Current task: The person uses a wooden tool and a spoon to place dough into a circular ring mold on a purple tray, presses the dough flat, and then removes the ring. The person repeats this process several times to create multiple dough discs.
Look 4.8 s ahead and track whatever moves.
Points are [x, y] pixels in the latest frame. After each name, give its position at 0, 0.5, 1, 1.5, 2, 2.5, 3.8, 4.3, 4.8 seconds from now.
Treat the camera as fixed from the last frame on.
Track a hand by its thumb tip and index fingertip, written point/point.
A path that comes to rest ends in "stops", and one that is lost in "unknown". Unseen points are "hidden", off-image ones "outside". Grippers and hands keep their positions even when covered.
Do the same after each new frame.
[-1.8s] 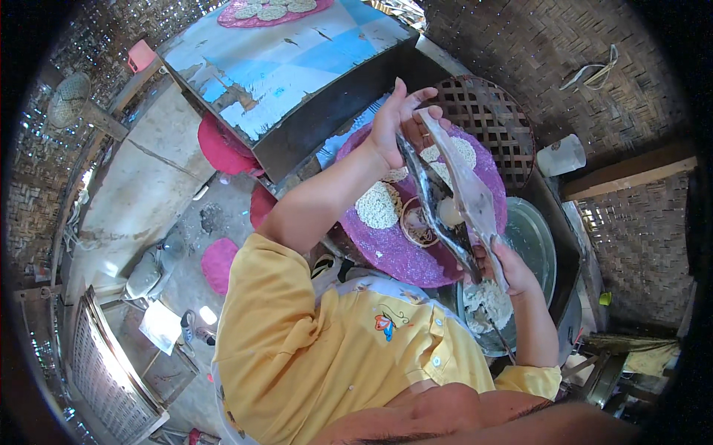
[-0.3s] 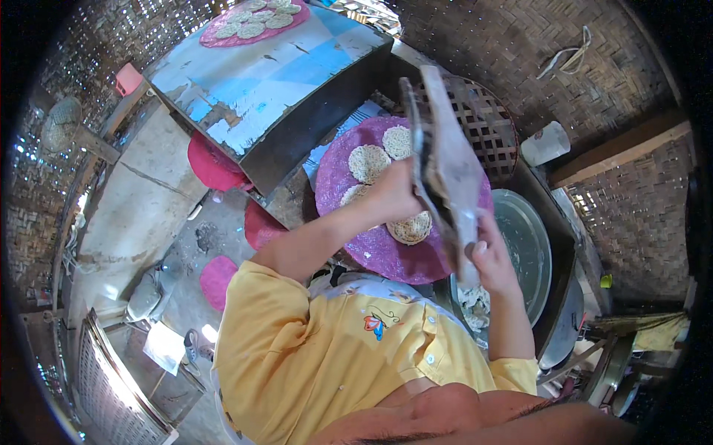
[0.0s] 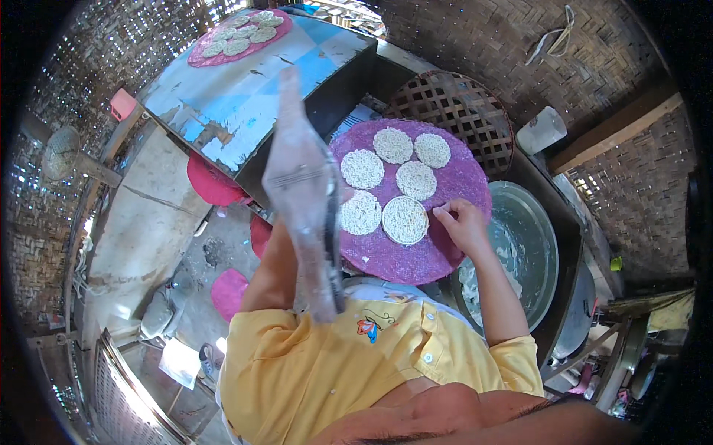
dark wooden dough press base with metal cylinder: [332, 211] [285, 211] [275, 208] [281, 208] [286, 209] [301, 215] [390, 228] [416, 235] [422, 207]
wooden press plunger with white peg: [301, 189] [248, 205] [239, 200] [245, 196] [248, 196] [263, 200] [413, 217] [437, 228] [446, 207]
circular ring mold: [405, 220] [406, 219] [426, 218] [442, 246] [399, 246] stops
left hand: [329, 183]/[330, 168] [273, 199]/[273, 186] [267, 206]/[268, 193] [267, 207]/[268, 196] [267, 209]/[269, 198] [300, 207]/[298, 195] [325, 121]/[359, 127] [344, 131]/[376, 152] [401, 200]/[413, 196]
right hand: [437, 211]/[443, 212] [428, 215]/[436, 217] [451, 219]/[455, 222] [466, 247]/[470, 250] [476, 224]/[476, 221] [449, 277]/[446, 277] [448, 243]/[444, 263] [466, 251]/[468, 267] [474, 252]/[463, 260]

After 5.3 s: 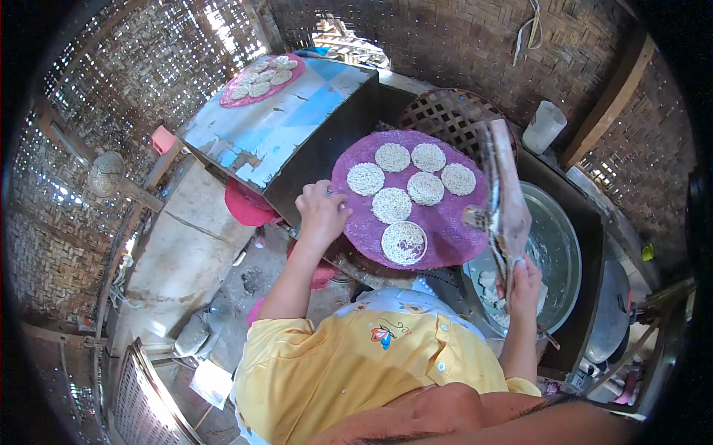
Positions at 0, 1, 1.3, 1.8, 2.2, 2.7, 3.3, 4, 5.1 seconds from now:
dark wooden dough press base with metal cylinder: [494, 217] [561, 265] [532, 246] [515, 265] [503, 244] [416, 182] [377, 169] [389, 188] [497, 214]
wooden press plunger with white peg: [513, 211] [578, 266] [546, 248] [558, 297] [578, 284] [490, 239] [436, 246] [451, 245] [473, 256]
long spoon with wooden handle: [543, 330] hidden hidden hidden hidden [520, 316] [540, 326] [528, 324] [612, 261]
left hand: [350, 210]/[347, 200] [516, 279]/[531, 257] [530, 251]/[526, 240] [497, 260]/[503, 253] [509, 256]/[526, 237] [447, 206]/[442, 184] [387, 207]/[387, 192] [420, 213]/[420, 195] [506, 227]/[506, 211]
right hand: [518, 258]/[503, 257] [561, 307]/[538, 305] [545, 277]/[537, 275] [556, 293]/[578, 270] [601, 309]/[612, 310] [527, 320]/[528, 321] [531, 332]/[531, 332] [513, 323]/[517, 322] [590, 262]/[593, 255]

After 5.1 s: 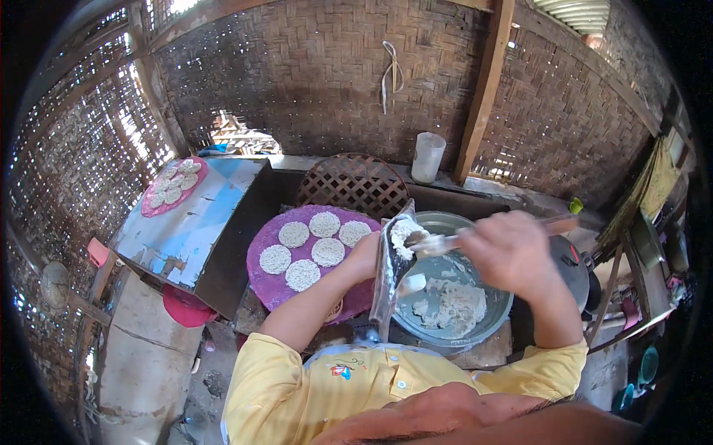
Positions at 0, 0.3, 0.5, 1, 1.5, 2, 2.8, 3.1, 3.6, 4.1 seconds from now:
dark wooden dough press base with metal cylinder: [396, 250] [409, 253] [417, 255] [399, 244] [414, 259] [409, 249] [397, 237] [405, 237] stops
wooden press plunger with white peg: [388, 294] [401, 294] [404, 299] [397, 297] [402, 302] [403, 297] [407, 289] [412, 288] [415, 288] [417, 291]
long spoon with wooden handle: [485, 237] [510, 227] [503, 241] [512, 240] [493, 243] [509, 239] [493, 229] [456, 263] [472, 268] [478, 272]
left hand: [406, 258]/[404, 244] [415, 262]/[416, 245] [422, 261]/[416, 251] [409, 247]/[414, 246] [414, 266]/[410, 258] [411, 262]/[406, 251] [405, 238]/[411, 236] [404, 228]/[415, 227] [407, 224]/[423, 226] [410, 221]/[423, 225]
right hand: [480, 249]/[478, 242] [504, 235]/[512, 226] [474, 252]/[484, 250] [513, 247]/[521, 240] [464, 258]/[475, 253] [507, 247]/[514, 237] [494, 242]/[497, 233] [460, 267]/[463, 262] [469, 274]/[475, 268] [476, 279]/[480, 276]

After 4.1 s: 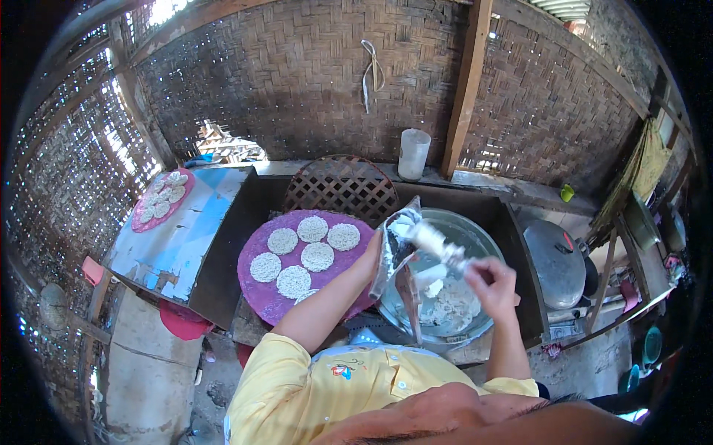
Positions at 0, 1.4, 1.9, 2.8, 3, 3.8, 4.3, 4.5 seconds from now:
dark wooden dough press base with metal cylinder: [397, 239] [355, 222] [332, 215] [326, 248] [284, 237] [291, 280] [299, 281] [297, 275]
wooden press plunger with white peg: [409, 289] [397, 284] [396, 265] [380, 254] [372, 269] [328, 260] [308, 266] [329, 260]
long spoon with wooden handle: [468, 267] [455, 273] [452, 297] [485, 296] hidden hidden hidden hidden
left hand: [396, 220]/[410, 223] [371, 237]/[379, 230] [357, 227]/[357, 213] [371, 248]/[356, 224] [331, 260]/[321, 240] [310, 295]/[305, 268] [321, 296]/[310, 269] [318, 296]/[301, 260]
right hand: [467, 275]/[470, 271] [455, 280]/[460, 273] [452, 306]/[455, 299] [471, 291]/[480, 287] [438, 283]/[419, 279] [332, 302]/[326, 232] [326, 315]/[316, 249] [359, 308]/[346, 285]

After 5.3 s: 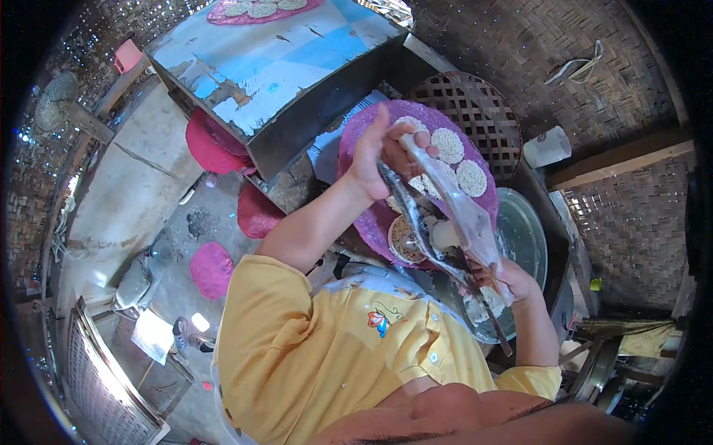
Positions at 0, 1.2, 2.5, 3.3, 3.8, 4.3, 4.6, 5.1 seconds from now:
dark wooden dough press base with metal cylinder: [426, 228] [434, 240] hidden [459, 194] [472, 223] [462, 207] [472, 213] [459, 215]
wooden press plunger with white peg: [465, 219] [468, 229] hidden [496, 206] [502, 222] [484, 203] [493, 214] [478, 217]
circular ring mold: [411, 238] [411, 238] [442, 225] [449, 224] stops
left hand: [375, 107]/[408, 127] [382, 116]/[422, 141] unknown
right hand: [499, 268]/[466, 262] [500, 294]/[475, 268] [468, 233]/[470, 235] [506, 245]/[463, 238] [516, 240]/[488, 253] [499, 228]/[481, 246] [507, 240]/[494, 253] [489, 245]/[480, 259]

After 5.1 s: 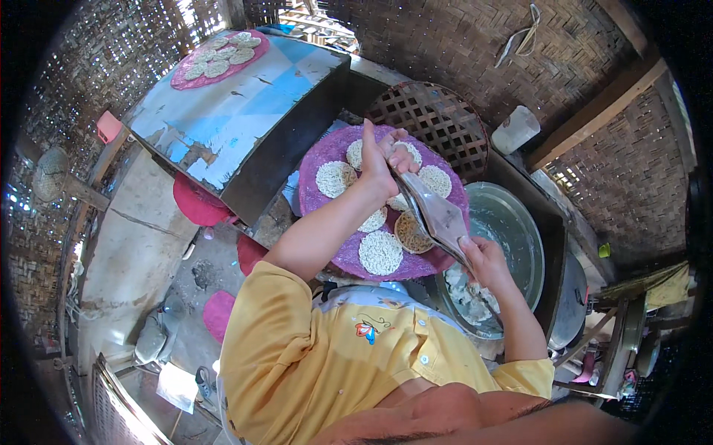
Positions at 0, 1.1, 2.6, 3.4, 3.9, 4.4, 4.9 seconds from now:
dark wooden dough press base with metal cylinder: [423, 220] [311, 229] [478, 164] [452, 244] [440, 248] [425, 252] [403, 257]
wooden press plunger with white peg: [442, 217] [286, 200] [497, 231] [543, 317] [465, 247] [428, 212] [433, 255]
circular ring mold: [416, 231] [410, 231] hidden [459, 221] stops
long spoon with wooden handle: [494, 314] [494, 314] [494, 314] [494, 314] [494, 314] [515, 309] [533, 304]
left hand: [365, 121]/[402, 135] [316, 187]/[302, 168] [450, 255]/[453, 240] [473, 246]/[480, 220] [431, 207]/[436, 181] [424, 176]/[435, 158] [413, 212]/[413, 197]
right hand: [462, 241]/[459, 257] [434, 230]/[439, 231] [469, 260]/[498, 233] [550, 324]/[556, 329] [478, 305]/[495, 286] [477, 310]/[476, 308] [530, 303]/[531, 300]

